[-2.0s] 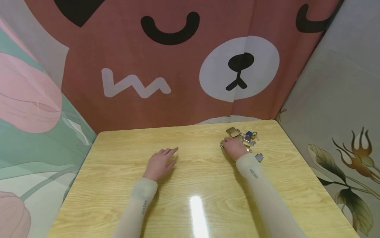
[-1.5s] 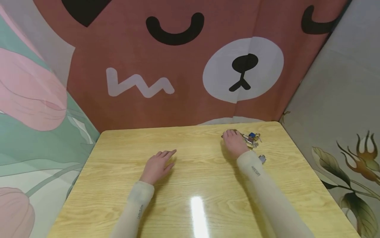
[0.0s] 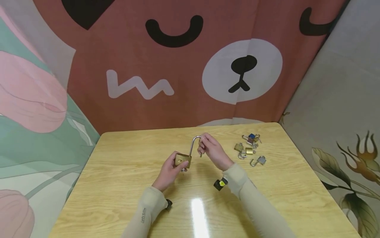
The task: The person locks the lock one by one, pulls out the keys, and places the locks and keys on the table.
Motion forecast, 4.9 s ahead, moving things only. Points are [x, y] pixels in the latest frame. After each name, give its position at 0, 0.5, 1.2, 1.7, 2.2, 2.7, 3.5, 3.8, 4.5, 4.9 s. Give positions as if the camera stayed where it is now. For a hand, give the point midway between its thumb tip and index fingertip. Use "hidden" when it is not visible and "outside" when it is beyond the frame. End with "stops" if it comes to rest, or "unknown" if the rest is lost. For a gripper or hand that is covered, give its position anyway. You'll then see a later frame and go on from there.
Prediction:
large long-shackle brass padlock: [186, 156] [184, 158] [182, 161] [187, 164] [188, 164] [188, 165] [189, 164] stops
keys of the large padlock: [184, 170] hidden hidden hidden hidden [175, 165] [175, 165] [177, 165] stops
right hand: [203, 140] [205, 147] [198, 157] [199, 162] [198, 159] [199, 161] stops

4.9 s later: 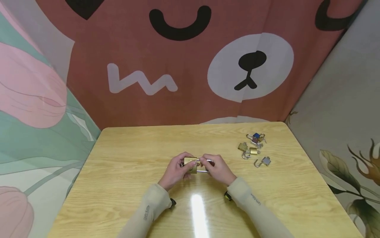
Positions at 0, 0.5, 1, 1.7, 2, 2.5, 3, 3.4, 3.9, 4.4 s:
large long-shackle brass padlock: [194, 165] [194, 166] [198, 162] [200, 164] [199, 164] [200, 163] [200, 163] [200, 165] [200, 166] [210, 160]
keys of the large padlock: [182, 164] [184, 162] [186, 160] [186, 164] [187, 165] [188, 165] [189, 165] [189, 166] [191, 166] [180, 161]
left hand: [199, 161] [198, 159] [195, 157] [191, 166] [191, 165] [192, 166] [192, 166] [193, 168] [193, 168] [180, 164]
right hand: [202, 163] [192, 166] [198, 163] [199, 164] [199, 164] [199, 164] [199, 164] [199, 165] [201, 165] [210, 159]

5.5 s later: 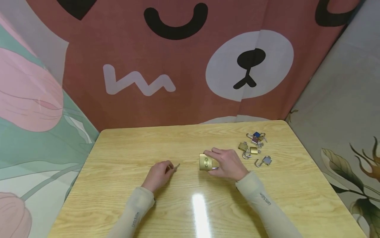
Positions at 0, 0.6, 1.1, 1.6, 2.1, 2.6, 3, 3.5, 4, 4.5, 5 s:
large long-shackle brass padlock: [208, 163] [205, 164] [198, 164] [194, 166] [194, 166] stops
left hand: [175, 170] [181, 166] [194, 164] [191, 167] [190, 167] [191, 168] [190, 169] [189, 169] [188, 169] [191, 169] [192, 168]
right hand: [207, 163] [204, 164] [197, 164] [193, 168] [193, 169] [193, 170] [194, 170] [204, 169] [220, 150] [241, 147] [241, 143]

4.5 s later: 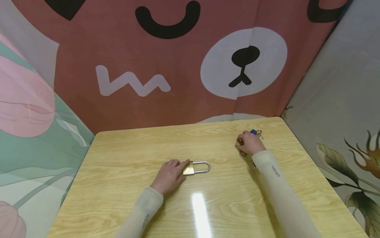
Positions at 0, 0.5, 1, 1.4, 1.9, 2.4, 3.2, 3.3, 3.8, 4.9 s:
medium dull brass padlock: [240, 143] [239, 143] [229, 141] [206, 148] [195, 148] [198, 149] [198, 151] [197, 150] [196, 153] [196, 157]
keys of the medium padlock: hidden hidden hidden [215, 148] [205, 150] [208, 147] [208, 148] [207, 149] [205, 152] [207, 154]
left hand: [189, 169] [190, 168] [194, 166] [198, 159] [199, 163] [194, 161] [190, 155] [189, 154] [188, 152] [191, 157]
right hand: [239, 145] [238, 141] [228, 141] [206, 148] [194, 148] [198, 149] [198, 149] [199, 149] [197, 152] [198, 156]

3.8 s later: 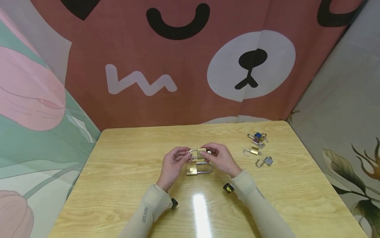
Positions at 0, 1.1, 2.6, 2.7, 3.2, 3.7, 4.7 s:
left hand: [193, 152] [196, 156] stops
right hand: [201, 152] [202, 156] [201, 155] [202, 156] [208, 151] [209, 150] [207, 155]

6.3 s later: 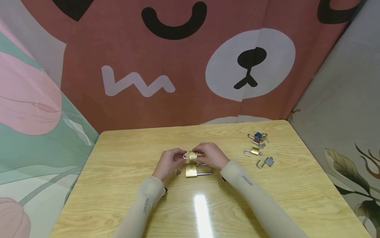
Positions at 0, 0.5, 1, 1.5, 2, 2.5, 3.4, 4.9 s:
small shiny brass padlock with key: [255, 151] [255, 151] [255, 151] [255, 151] [255, 151] [254, 152] [238, 147] [203, 156]
left hand: [189, 157] [191, 159] [191, 159] [190, 160] [194, 163] [198, 171] [201, 168] [196, 156]
right hand: [195, 157] [195, 160] [194, 160] [198, 154] [228, 148] [255, 154] [240, 147] [204, 157]

